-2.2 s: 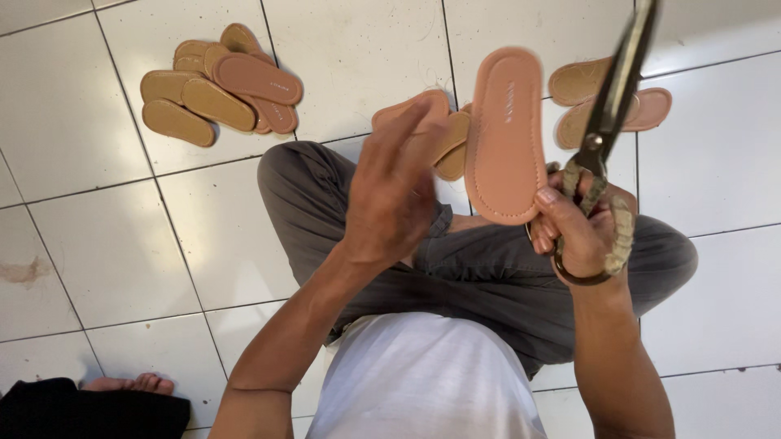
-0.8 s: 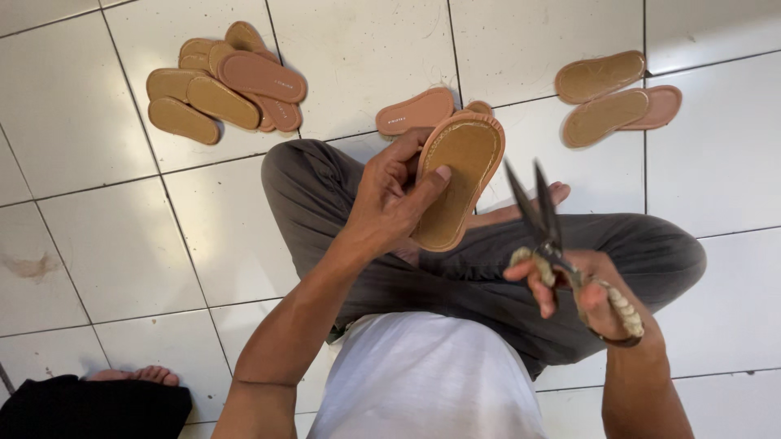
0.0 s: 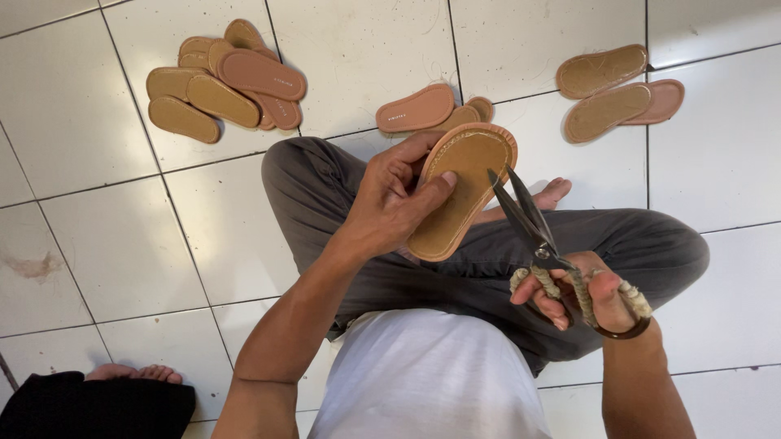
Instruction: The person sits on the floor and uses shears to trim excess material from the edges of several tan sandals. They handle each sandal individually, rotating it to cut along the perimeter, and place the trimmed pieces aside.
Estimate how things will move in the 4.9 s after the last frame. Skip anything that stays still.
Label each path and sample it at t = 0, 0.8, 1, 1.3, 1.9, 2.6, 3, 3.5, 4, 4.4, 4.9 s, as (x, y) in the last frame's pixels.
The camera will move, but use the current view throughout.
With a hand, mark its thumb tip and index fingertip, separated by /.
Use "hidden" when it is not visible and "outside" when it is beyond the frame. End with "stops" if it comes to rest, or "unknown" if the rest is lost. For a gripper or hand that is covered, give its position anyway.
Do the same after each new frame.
large shears with wrapped handles: (544, 250) (514, 169) (582, 151) (624, 150) (495, 239) (527, 221) (535, 247) (526, 252) (527, 254) (540, 241) (568, 256)
pink and tan sandal sole: (461, 190) (481, 184) (480, 171) (460, 160) (448, 146) (432, 139) (442, 157) (448, 174) (452, 180) (453, 191) (448, 197)
left hand: (453, 179)/(465, 144) (481, 188)/(479, 160) (474, 177)/(466, 159) (453, 155)/(447, 137) (437, 132)/(432, 110) (423, 117)/(422, 104) (429, 142)/(440, 119) (439, 159)/(452, 138) (444, 164)/(456, 143) (446, 175)/(458, 155) (442, 182)/(457, 160)
right hand: (625, 284)/(528, 300) (507, 203)/(518, 195) (529, 201)/(531, 206) (574, 199)/(574, 203) (567, 265)/(462, 275) (512, 255)/(572, 235) (625, 263)/(516, 300) (599, 271)/(520, 303) (612, 268)/(511, 305) (625, 268)/(518, 295) (641, 288)/(544, 292)

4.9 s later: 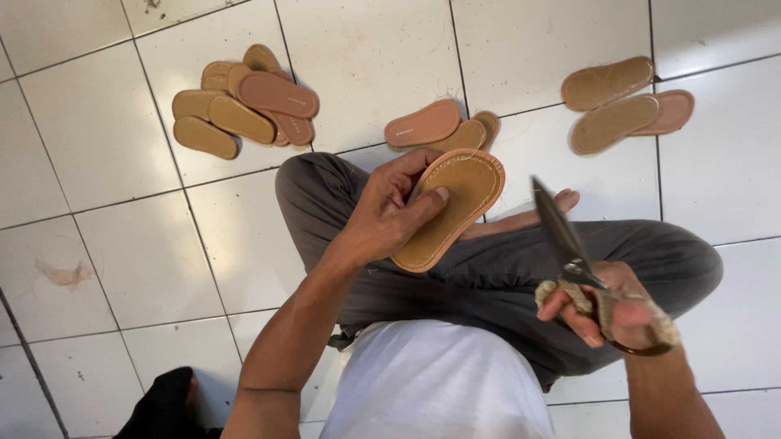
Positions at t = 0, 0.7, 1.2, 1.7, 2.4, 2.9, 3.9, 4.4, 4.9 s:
large shears with wrapped handles: (575, 268) (537, 261) (549, 266) (580, 236) (731, 124) (573, 174) (534, 181) (607, 152) (549, 258)
pink and tan sandal sole: (448, 210) (452, 229) (457, 228) (455, 222) (492, 212) (255, 94) (287, 102) stops
pink and tan sandal sole: (422, 123) (422, 123) (422, 123) (422, 123) (422, 123) (422, 123) (452, 132) (526, 160) (532, 151)
left hand: (444, 195)/(458, 173) (452, 217)/(472, 193) (452, 222)/(473, 198) (457, 208)/(461, 184) (467, 213)/(467, 210) (271, 121)/(260, 109) (457, 119)/(454, 112) (471, 123)/(503, 132) (469, 110)/(506, 126)
right hand: (649, 300)/(552, 305) (618, 270)/(536, 318) (631, 262)/(548, 329) (620, 274)/(543, 275) (630, 149)/(627, 157) (549, 195)/(564, 194) (511, 201)/(525, 198) (557, 187)/(583, 172) (633, 301)/(526, 298)

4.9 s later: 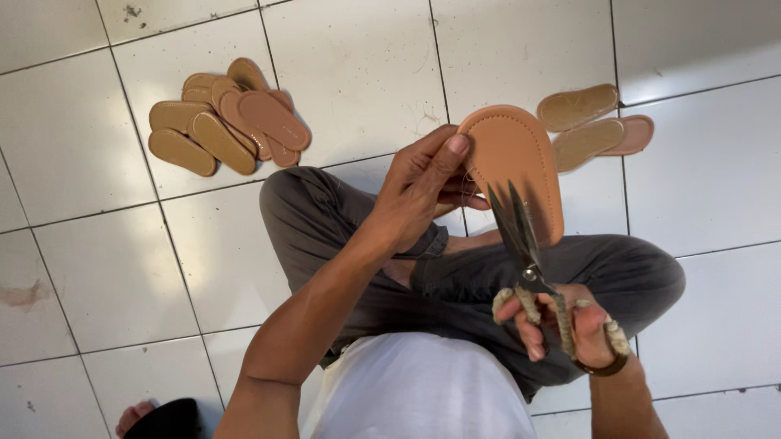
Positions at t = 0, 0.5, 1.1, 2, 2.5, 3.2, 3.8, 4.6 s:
large shears with wrapped handles: (531, 274) (529, 276) (528, 271) (528, 270) (534, 272) (634, 194) (578, 265) (535, 226)
pink and tan sandal sole: (515, 174) (522, 179) (525, 182) (530, 187) (535, 186) (539, 186) (504, 180) (499, 148)
left hand: (458, 136)/(491, 150) (460, 139)/(491, 162) (462, 142)/(492, 163) (466, 149)/(491, 175) (469, 153)/(495, 177) (502, 199)/(511, 202) (486, 179)/(493, 189) (444, 155)/(462, 159)
right hand: (610, 315)/(509, 313) (613, 305)/(514, 324) (587, 309)/(516, 307) (606, 303)/(509, 316) (618, 301)/(520, 321) (576, 231)/(570, 238) (620, 306)/(541, 277) (445, 251)/(487, 227)

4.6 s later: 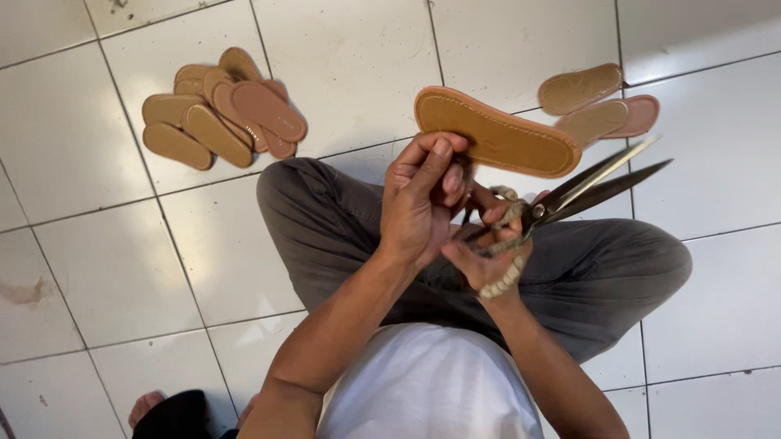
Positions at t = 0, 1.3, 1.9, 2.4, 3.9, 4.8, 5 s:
large shears with wrapped handles: (537, 212) (648, 148) (718, 156) (522, 260) (647, 198) (668, 178) (587, 188)
pink and tan sandal sole: (498, 132) (242, 37) stops
pink and tan sandal sole: hidden (531, 181) (550, 164) (519, 187) (563, 180) (584, 171) (529, 187)
left hand: (442, 141)/(460, 145) (463, 162)/(482, 178) (463, 174)/(451, 118) (449, 155)/(451, 143) (477, 204)/(487, 172) (461, 163)/(483, 153) (495, 193)/(504, 175)
right hand: (445, 239)/(488, 214) (587, 178)/(588, 172) (612, 177)/(611, 188) (612, 279)/(501, 314) (553, 204)/(563, 206) (588, 193)/(589, 191) (537, 206)/(550, 211)

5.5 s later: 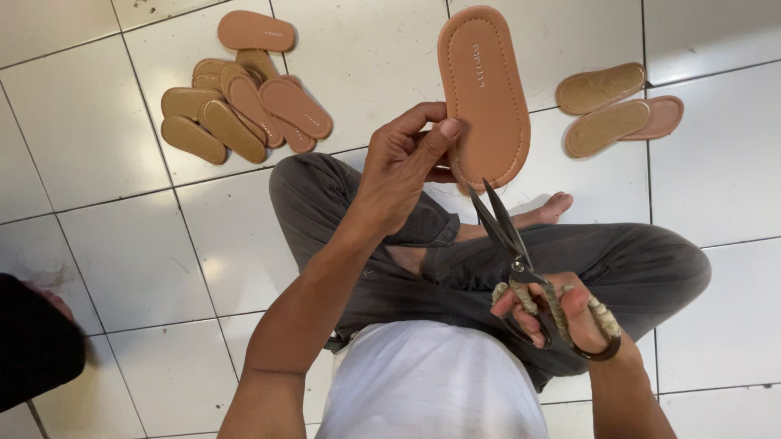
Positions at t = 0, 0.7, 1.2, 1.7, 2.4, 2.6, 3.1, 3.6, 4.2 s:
large shears with wrapped handles: (520, 266) (517, 267) (514, 265) (517, 262) (560, 246) (547, 261) (621, 215) (729, 143) (539, 253)
pink and tan sandal sole: (484, 100) (491, 111) (480, 108) (486, 114) (460, 107) (459, 105) (486, 147) (555, 133) (541, 133)
left hand: (451, 124)/(470, 120) (455, 135)/(475, 128) (447, 136)/(465, 137) (452, 141)/(474, 140) (433, 136)/(452, 138) (429, 132)/(452, 132) (448, 155)/(462, 160) (459, 155)/(486, 150) (450, 128)/(481, 138)
right hand: (593, 294)/(504, 313) (592, 294)/(508, 318) (590, 289)/(503, 320) (591, 282)/(507, 320) (620, 301)/(534, 279) (635, 288)/(526, 311) (648, 272)/(580, 246) (630, 153)/(616, 153) (614, 287)/(520, 300)

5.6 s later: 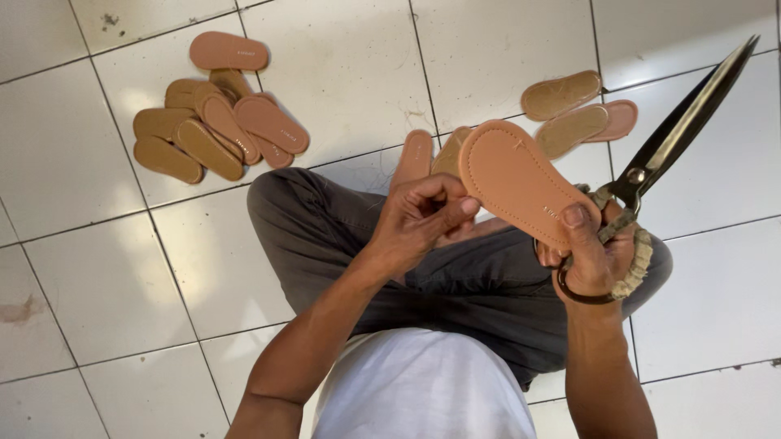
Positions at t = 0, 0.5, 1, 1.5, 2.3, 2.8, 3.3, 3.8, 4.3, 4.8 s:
large shears with wrapped handles: (636, 177) (556, 225) (494, 171) (484, 177) (545, 263) (517, 270) (533, 268) (587, 205) (572, 208) (538, 231)
pink and tan sandal sole: (527, 185) (485, 197) (467, 204) (467, 204) (449, 203) (452, 219) (455, 210) (503, 195) (496, 203) (469, 212)
left hand: (475, 200)/(475, 215) (446, 174)/(460, 162) (465, 197)/(463, 183) (468, 209)/(468, 192) (425, 178)/(437, 161) (427, 193)/(440, 176) (426, 187)/(436, 169) (373, 156)/(382, 136) (450, 209)/(457, 214) (446, 198)/(452, 206)
right hand: (575, 212)/(569, 212) (522, 236)/(535, 223) (495, 193)/(508, 181) (505, 188)/(517, 185) (605, 289)/(520, 296) (581, 290)/(509, 319) (562, 297)/(521, 297) (542, 238)/(546, 240) (532, 245)/(532, 247) (545, 246)/(505, 249)

